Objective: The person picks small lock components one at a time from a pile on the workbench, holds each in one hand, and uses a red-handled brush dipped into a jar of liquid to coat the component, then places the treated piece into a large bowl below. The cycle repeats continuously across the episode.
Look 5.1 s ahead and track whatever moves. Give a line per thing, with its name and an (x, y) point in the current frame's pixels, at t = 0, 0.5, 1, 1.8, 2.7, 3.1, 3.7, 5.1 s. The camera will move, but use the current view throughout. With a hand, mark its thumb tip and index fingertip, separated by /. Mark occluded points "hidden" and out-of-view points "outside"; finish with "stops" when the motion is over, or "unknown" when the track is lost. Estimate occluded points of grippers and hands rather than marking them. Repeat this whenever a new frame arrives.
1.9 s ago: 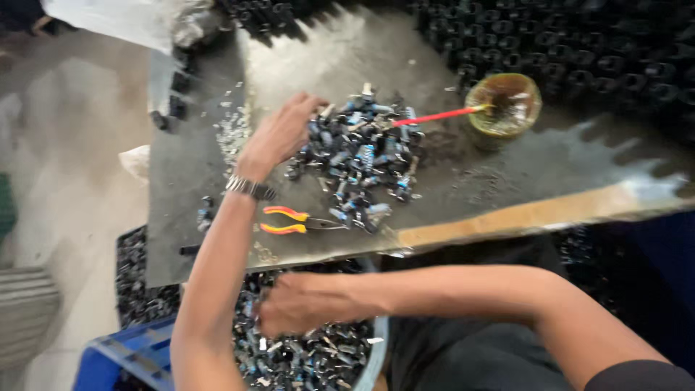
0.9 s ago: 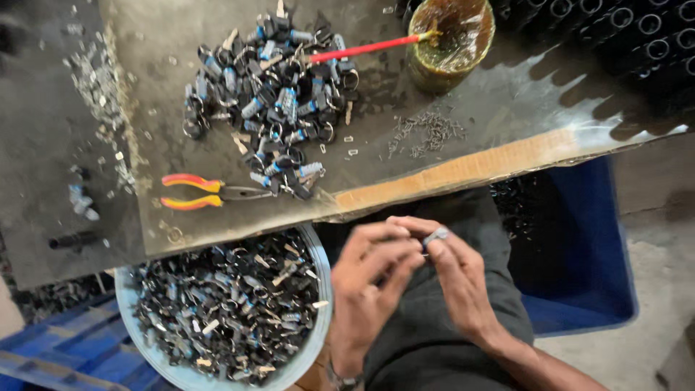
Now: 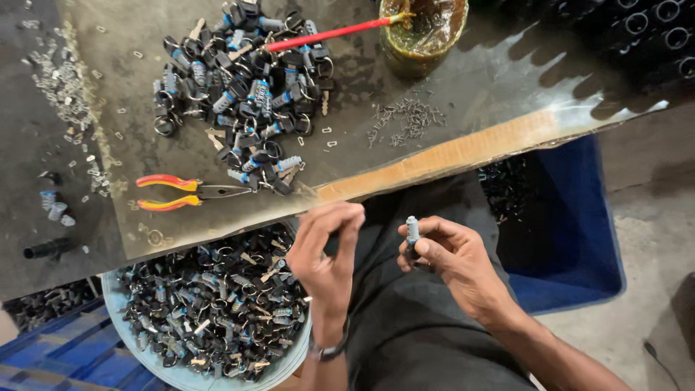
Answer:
red-handled brush: (337, 33) (337, 33) hidden hidden (323, 45) (318, 85) (347, 242) (361, 228)
grey and blue lock cylinder with key: (413, 236) (415, 248) (416, 254) (415, 255) (438, 238) (434, 231) (434, 234) (446, 231)
left hand: (360, 216)/(357, 209) (387, 240)/(384, 231) (398, 254)/(391, 246) (411, 264)/(399, 256) (335, 37)/(331, 21) (322, 82)/(323, 77) (339, 244)/(342, 235) (350, 233)/(351, 222)
right hand: (418, 243)/(405, 232) (412, 260)/(417, 242) (417, 260)/(429, 249) (420, 265)/(430, 258) (439, 253)/(442, 236) (438, 244)/(439, 230) (442, 239)/(438, 235) (458, 238)/(454, 235)

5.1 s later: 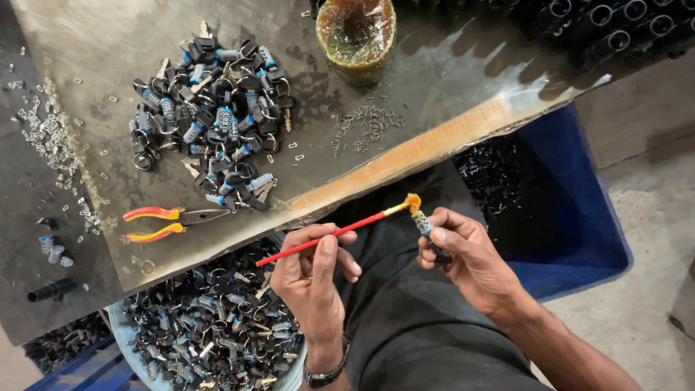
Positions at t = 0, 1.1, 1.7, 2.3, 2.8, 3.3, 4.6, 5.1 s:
red-handled brush: (338, 232) (335, 241) (336, 250) (336, 252) (339, 256) (349, 267) (327, 288) (229, 212)
grey and blue lock cylinder with key: (424, 226) (433, 227) (433, 229) (432, 229) (433, 229) (435, 229) (443, 219) (543, 180)
left hand: (327, 239)/(328, 228) (320, 242)/(325, 238) (325, 250)/(327, 246) (330, 252)/(328, 248) (333, 254)/(333, 251) (347, 262)/(346, 258) (324, 287)/(318, 276) (218, 228)/(213, 208)
right hand: (436, 230)/(432, 229) (441, 237)/(435, 225) (439, 240)/(443, 231) (436, 240)/(442, 230) (434, 243)/(443, 232) (434, 243)/(446, 231) (448, 232)/(452, 221) (549, 179)/(540, 167)

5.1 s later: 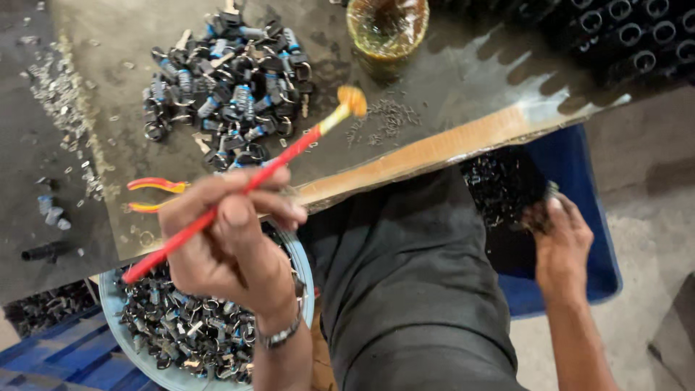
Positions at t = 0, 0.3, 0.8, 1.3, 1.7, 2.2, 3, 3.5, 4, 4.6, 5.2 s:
red-handled brush: (248, 188) (327, 46) (325, 59) stops
grey and blue lock cylinder with key: (548, 195) (521, 198) hidden hidden hidden hidden hidden hidden hidden hidden hidden
grey and blue lock cylinder with key: (271, 165) (270, 164) (270, 163) (263, 177) (355, 240) (377, 253) (416, 233) (420, 227) (420, 224) (409, 188) (418, 222)
left hand: (236, 202)/(231, 182) (340, 45)/(335, 33) (266, 168)/(263, 155) (261, 186)/(246, 171) (350, 245)/(341, 233) (378, 261)/(373, 241) (372, 179)/(350, 145) (345, 216)/(340, 209) (377, 237)/(369, 224) (338, 213)/(336, 211) (384, 237)/(375, 228)
right hand: (555, 195)/(546, 183) (533, 183)/(553, 175) (438, 231)/(435, 213) (388, 250)/(388, 232) (372, 246)/(368, 223) (400, 262)/(396, 242) (424, 242)/(416, 230) (424, 243)/(410, 229) (393, 233)/(391, 231) (388, 182)/(394, 173) (425, 224)/(404, 210)

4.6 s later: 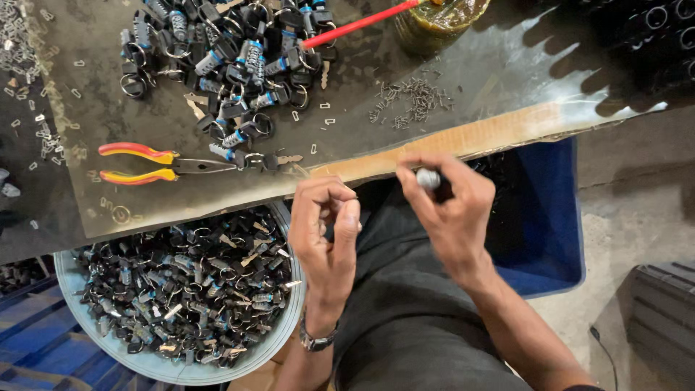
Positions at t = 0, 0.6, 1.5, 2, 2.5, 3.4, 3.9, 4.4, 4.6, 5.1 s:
red-handled brush: (365, 22) (365, 22) (365, 22) (365, 22) (365, 22) (346, 40) (350, 224) (358, 226) (342, 218) (317, 96)
grey and blue lock cylinder with key: (428, 179) (429, 214) (428, 233) (421, 233) (414, 229) (436, 204) (431, 208) (435, 210) (438, 209) (489, 194)
left hand: (352, 202)/(349, 199) (400, 231)/(392, 221) (402, 241)/(397, 232) (409, 241)/(403, 233) (414, 236)/(405, 215) (345, 34)/(345, 34) (330, 232)/(328, 223) (332, 233)/(333, 222) (322, 231)/(322, 218) (305, 106)/(288, 88)
right hand: (405, 171)/(412, 162) (438, 218)/(413, 201) (425, 246)/(429, 211) (427, 243)/(426, 217) (419, 257)/(421, 224) (447, 217)/(435, 202) (444, 217)/(432, 212) (449, 217)/(437, 210) (453, 218)/(442, 210) (501, 210)/(494, 196)

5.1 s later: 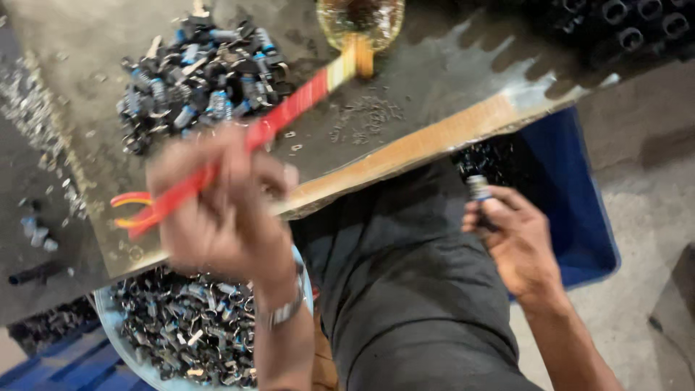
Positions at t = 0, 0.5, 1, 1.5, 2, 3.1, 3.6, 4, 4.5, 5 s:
red-handled brush: (255, 138) (291, 74) stops
grey and blue lock cylinder with key: (240, 140) (240, 140) (277, 176) (313, 210) (422, 224) (409, 213) (411, 198) (415, 167) (393, 227) (387, 238)
left hand: (241, 150)/(233, 135) (258, 164)/(254, 151) (281, 144)/(269, 138) (292, 222)/(285, 217) (354, 224)/(342, 204) (370, 228)/(359, 220) (344, 203)/(352, 202) (348, 217)/(341, 216) (377, 235)/(366, 224) (377, 242)/(369, 235)
right hand: (493, 206)/(485, 193) (484, 195)/(497, 173) (389, 245)/(383, 230) (359, 234)/(340, 216) (427, 232)/(423, 215) (387, 222)/(383, 222) (385, 191)/(391, 186) (425, 165)/(389, 155) (411, 229)/(404, 226) (404, 247)/(409, 231)

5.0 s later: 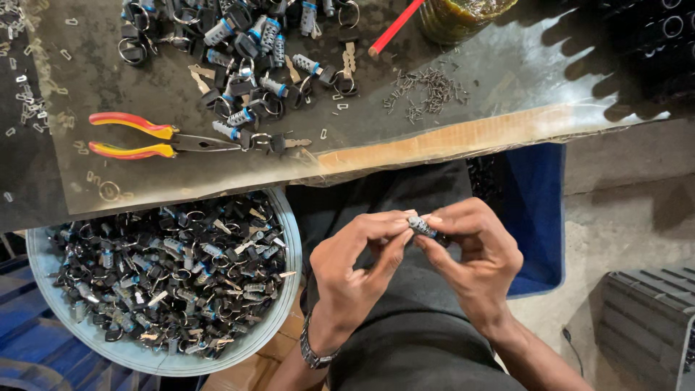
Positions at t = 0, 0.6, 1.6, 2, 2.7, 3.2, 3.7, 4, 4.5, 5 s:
red-handled brush: (397, 25) (397, 25) (397, 25) (397, 25) outside (372, 21) (347, 211) (340, 212) (318, 142) outside
grey and blue lock cylinder with key: (424, 228) (423, 227) (425, 230) (422, 228) (432, 212) (441, 197) (436, 206) (434, 205) (460, 200) hidden
left hand: (405, 229)/(400, 221) (415, 234)/(408, 226) (417, 237)/(414, 219) (414, 228)/(413, 217) outside (399, 11)/(395, 14) (356, 211)/(355, 200) (349, 209)/(348, 198) (330, 137)/(328, 130) (308, 82)/(305, 59)
right hand: (423, 239)/(435, 224) (423, 236)/(439, 230) (421, 241)/(441, 225) (426, 241)/(423, 219) (432, 225)/(430, 207) (444, 212)/(448, 195) (446, 212)/(439, 199) (446, 215)/(437, 202) (466, 218)/(466, 204) (482, 198)/(495, 178)

